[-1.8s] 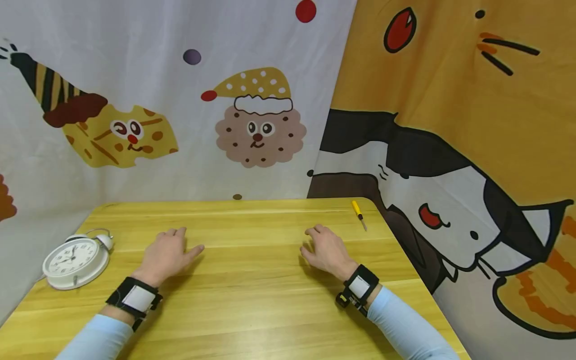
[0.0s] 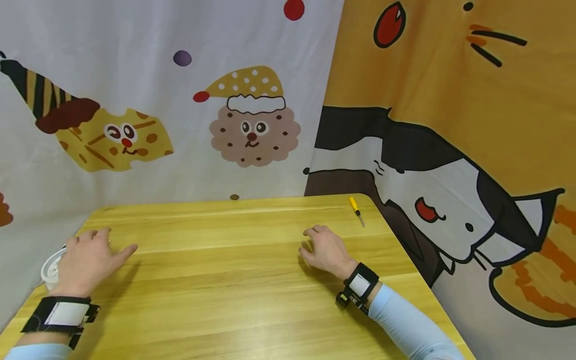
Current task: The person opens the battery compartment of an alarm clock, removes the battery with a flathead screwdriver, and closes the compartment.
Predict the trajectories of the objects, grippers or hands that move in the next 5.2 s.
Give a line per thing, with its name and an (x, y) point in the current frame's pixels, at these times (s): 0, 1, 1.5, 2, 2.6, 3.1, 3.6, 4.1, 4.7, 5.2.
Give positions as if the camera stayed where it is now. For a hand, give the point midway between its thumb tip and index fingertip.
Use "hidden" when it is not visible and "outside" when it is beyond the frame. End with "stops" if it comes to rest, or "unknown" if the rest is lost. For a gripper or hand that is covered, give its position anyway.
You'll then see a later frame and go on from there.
white twin-bell alarm clock: (65, 265) (77, 265) (82, 265) (80, 265) (79, 267) (83, 265) (86, 263) (90, 261) (111, 251) (128, 249)

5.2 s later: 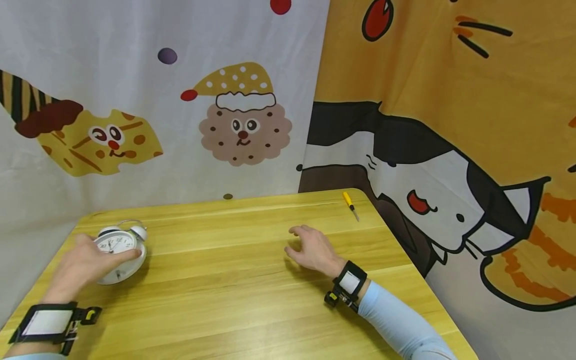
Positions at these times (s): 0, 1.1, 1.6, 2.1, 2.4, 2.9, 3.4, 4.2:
white twin-bell alarm clock: (118, 254) (172, 243) (198, 241) (214, 240) (220, 241) (228, 241) (235, 242) (244, 248)
left hand: (115, 252) (171, 240) (198, 238) (217, 236) (223, 239) (231, 239) (239, 243) (237, 255)
right hand: (290, 241) (265, 241) (252, 243) (229, 249) (224, 252) (231, 249) (243, 248) (254, 252)

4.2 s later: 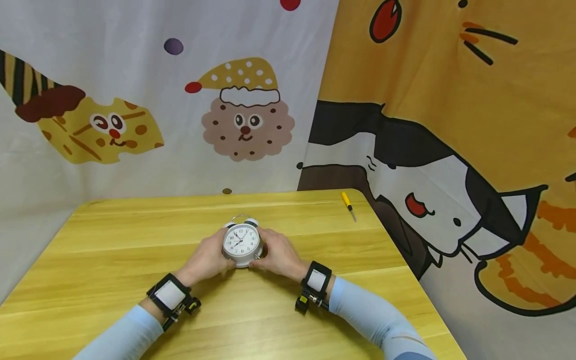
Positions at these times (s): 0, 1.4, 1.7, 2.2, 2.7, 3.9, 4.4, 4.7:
left hand: (235, 250) (234, 250) (234, 249) (234, 246) (233, 243) (232, 239) (239, 242) (241, 241)
right hand: (252, 247) (253, 249) (254, 248) (257, 244) (258, 242) (259, 236) (253, 241) (252, 241)

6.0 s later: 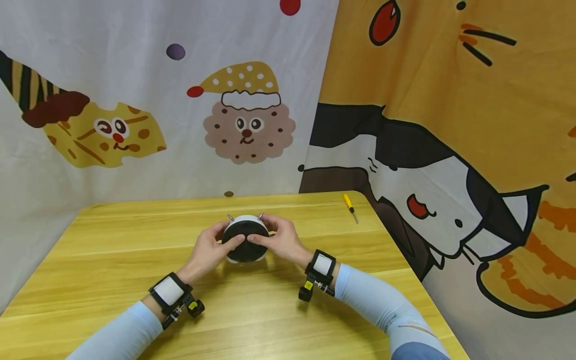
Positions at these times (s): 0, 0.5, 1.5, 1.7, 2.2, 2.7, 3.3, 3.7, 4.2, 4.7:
left hand: (242, 230) (243, 230) (239, 229) (238, 231) (237, 234) (237, 236) (236, 239) (236, 240) (236, 241) (242, 234)

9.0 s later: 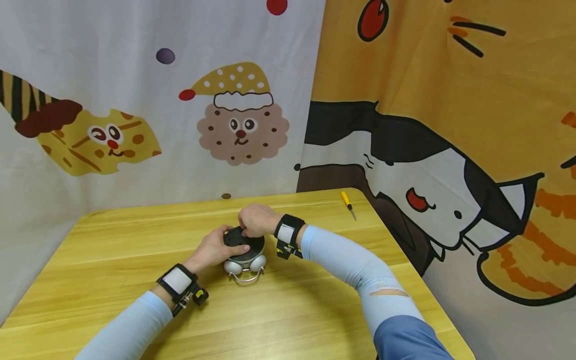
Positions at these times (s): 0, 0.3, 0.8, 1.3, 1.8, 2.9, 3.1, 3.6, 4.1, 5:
black battery cover: (240, 233) (240, 233) (239, 231) (239, 231) (239, 231) (240, 231) (240, 231) (242, 229) (247, 227) (260, 224)
right hand: (245, 233) (246, 233) (245, 232) (245, 233) (245, 233) (242, 231) (243, 231) (247, 229) (252, 227) (262, 223)

